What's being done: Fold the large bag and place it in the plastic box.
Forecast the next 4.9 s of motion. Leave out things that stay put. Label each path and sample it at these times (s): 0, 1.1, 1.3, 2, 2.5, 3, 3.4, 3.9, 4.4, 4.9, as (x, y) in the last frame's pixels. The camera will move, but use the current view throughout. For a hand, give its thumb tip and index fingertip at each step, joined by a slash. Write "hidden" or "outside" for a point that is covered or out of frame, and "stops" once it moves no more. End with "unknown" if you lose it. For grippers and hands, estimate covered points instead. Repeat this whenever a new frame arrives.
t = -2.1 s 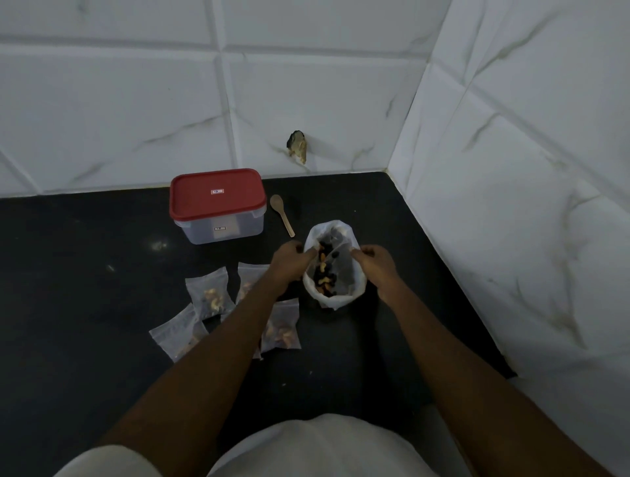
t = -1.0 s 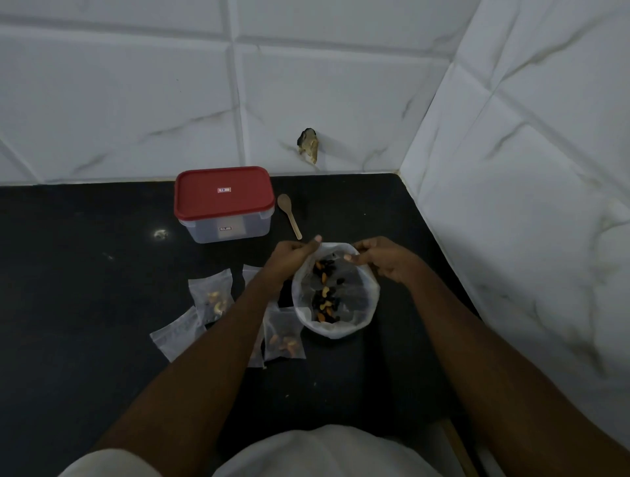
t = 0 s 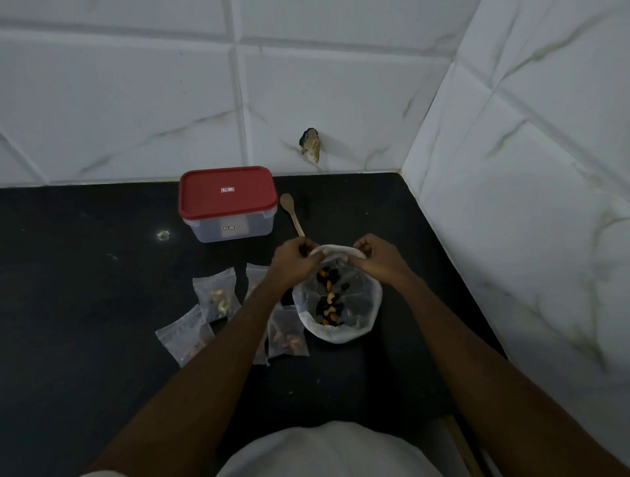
large clear zip bag with nuts and dried fruit: (338, 295) (342, 282) (341, 279) (341, 275) (345, 274) (349, 276) (345, 274) (348, 272) (352, 276) (347, 277)
left hand: (325, 252)/(321, 250) (319, 277)/(319, 268) (315, 274)/(309, 263) (323, 295)/(321, 289) (325, 291)/(308, 280) (322, 270)/(300, 258) (315, 264)/(306, 251) (318, 247)/(313, 236) (328, 241)/(320, 237) (332, 239)/(329, 243)
right hand: (344, 259)/(354, 253) (368, 283)/(359, 285) (365, 279)/(358, 282) (362, 299)/(360, 297) (362, 286)/(364, 292) (370, 279)/(378, 279) (379, 278)/(383, 267) (363, 246)/(372, 242) (347, 234)/(355, 236) (355, 235)/(356, 229)

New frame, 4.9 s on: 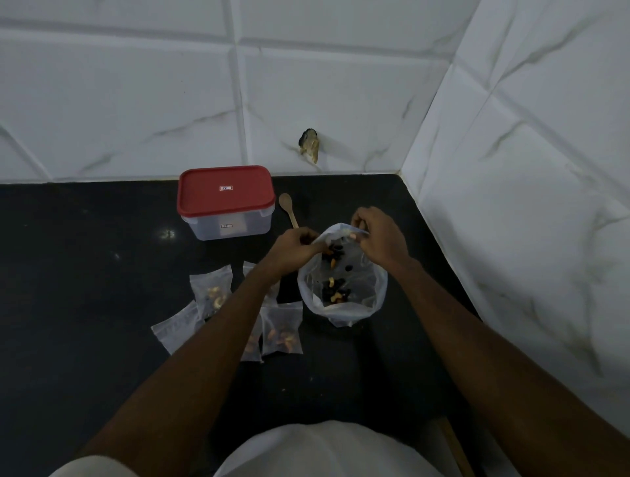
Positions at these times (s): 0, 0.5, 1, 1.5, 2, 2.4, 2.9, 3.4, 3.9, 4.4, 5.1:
large clear zip bag with nuts and dried fruit: (343, 276) (341, 276) (341, 276) (341, 276) (336, 275) (336, 276) (332, 270) stops
left hand: (328, 238)/(325, 242) (320, 236)/(313, 235) (310, 253)/(309, 246) (300, 268)/(306, 270) (307, 257)/(300, 253) (307, 300)/(306, 291) (307, 278)/(296, 273) (296, 266)/(288, 265) (304, 242)/(296, 249) (302, 244)/(294, 243) (306, 230)/(302, 246)
right hand: (352, 235)/(352, 229) (351, 239)/(355, 233) (371, 254)/(376, 251) (370, 264)/(374, 268) (365, 275)/(360, 276) (366, 290)/(359, 291) (359, 283)/(364, 282) (365, 272)/(371, 269) (356, 244)/(360, 259) (353, 239)/(360, 247) (343, 238)/(351, 235)

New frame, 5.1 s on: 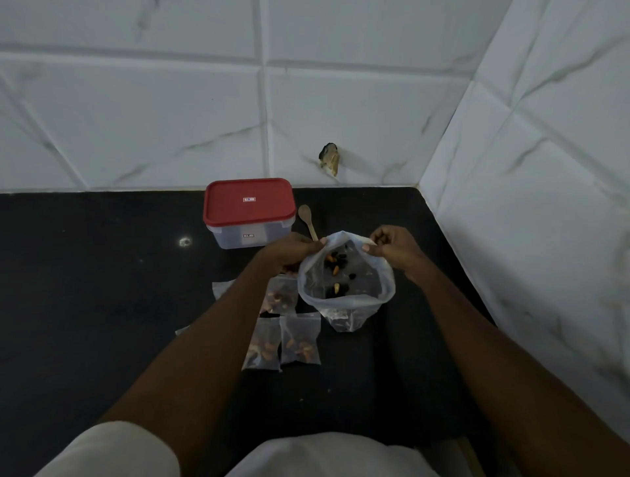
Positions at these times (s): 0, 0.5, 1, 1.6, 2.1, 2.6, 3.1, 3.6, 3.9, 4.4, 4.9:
large clear zip bag with nuts and dried fruit: (346, 281) (347, 285) (347, 289) (348, 287) (350, 280) (349, 276) (351, 269) (346, 272) (361, 280) (352, 290) (357, 288)
left hand: (325, 241)/(321, 257) (329, 244)/(327, 241) (335, 250)/(334, 252) (324, 247)/(323, 252) (314, 244)/(313, 235) (314, 266)/(312, 247) (325, 280)/(321, 270) (311, 274)/(302, 260) (338, 272)/(323, 284) (319, 260)/(319, 253) (316, 265)/(314, 249)
right hand: (362, 250)/(369, 247) (350, 238)/(354, 244) (358, 243)/(348, 242) (365, 247)/(371, 247) (374, 250)/(382, 250) (379, 254)/(385, 259) (379, 276)/(384, 279) (377, 274)/(374, 277) (385, 273)/(391, 271) (373, 293)/(384, 267) (390, 304)/(390, 294)

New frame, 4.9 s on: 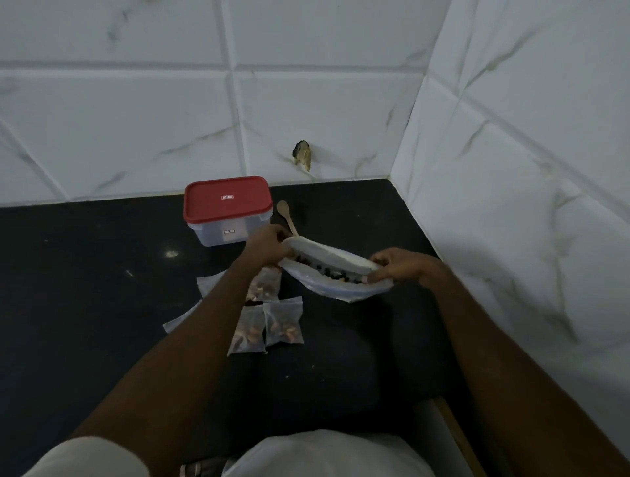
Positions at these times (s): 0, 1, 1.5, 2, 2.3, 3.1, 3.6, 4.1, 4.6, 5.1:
large clear zip bag with nuts and dried fruit: (334, 270) (336, 266) (338, 266) (339, 271) (339, 269) (332, 261) (334, 261) (326, 253) (333, 261) (333, 262)
left hand: (293, 252)/(292, 238) (316, 228)/(323, 243) (316, 233)/(312, 230) (321, 228)/(316, 229) (315, 226)/(317, 221) (321, 251)/(318, 251) (330, 288)/(314, 262) (321, 259)/(304, 250) (316, 255)/(300, 255) (294, 234)/(292, 227)
right hand: (364, 282)/(365, 274) (344, 231)/(344, 245) (354, 248)/(358, 235) (340, 221)/(343, 234) (349, 221)/(355, 218) (355, 275)/(354, 279) (350, 272)/(348, 271) (352, 255)/(349, 259) (350, 257)/(364, 258) (356, 251)/(356, 246)

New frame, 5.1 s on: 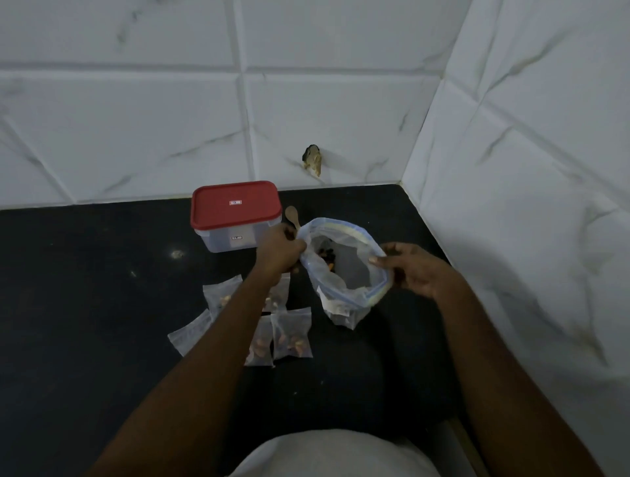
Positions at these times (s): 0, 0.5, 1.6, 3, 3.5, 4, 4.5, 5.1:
left hand: (304, 243)/(302, 235) (325, 220)/(320, 228) (321, 261)/(320, 258) (343, 269)/(337, 263) (327, 280)/(311, 266) (311, 226)/(312, 241) (303, 227)/(298, 222) (324, 227)/(320, 231)
right hand: (369, 262)/(369, 256) (364, 218)/(361, 237) (378, 258)/(382, 258) (378, 263)/(376, 267) (368, 275)/(369, 269) (373, 246)/(372, 261) (391, 248)/(395, 243) (363, 237)/(367, 229)

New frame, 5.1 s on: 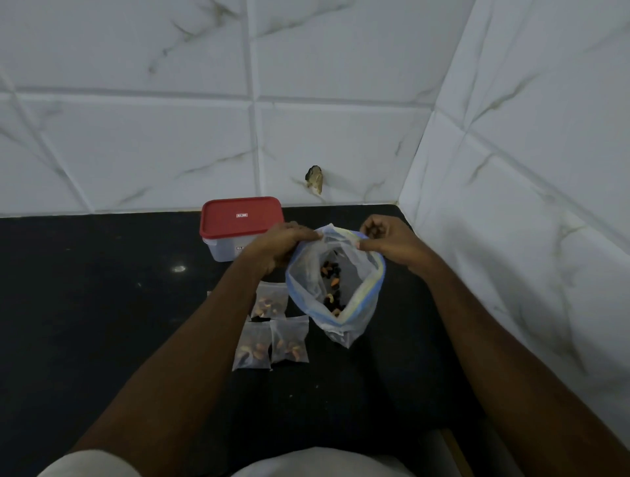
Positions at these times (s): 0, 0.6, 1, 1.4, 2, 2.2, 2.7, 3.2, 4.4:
large clear zip bag with nuts and dried fruit: (337, 284) (347, 282) (350, 285) (350, 285) (357, 286) (353, 281) (355, 278) (347, 274) (351, 271)
left hand: (322, 238)/(319, 241) (320, 234)/(324, 234) (325, 233)/(331, 245) (323, 227)/(318, 227) (327, 268)/(329, 263) (318, 238)/(311, 239) (324, 257)/(318, 253) (333, 245)/(324, 240) (336, 231)/(325, 248)
right hand: (359, 248)/(362, 240) (359, 235)/(362, 231) (363, 237)/(363, 230) (361, 234)/(380, 242) (378, 265)/(381, 260) (391, 245)/(398, 247) (388, 257)/(403, 254) (371, 263)/(379, 259) (385, 271)/(383, 258)

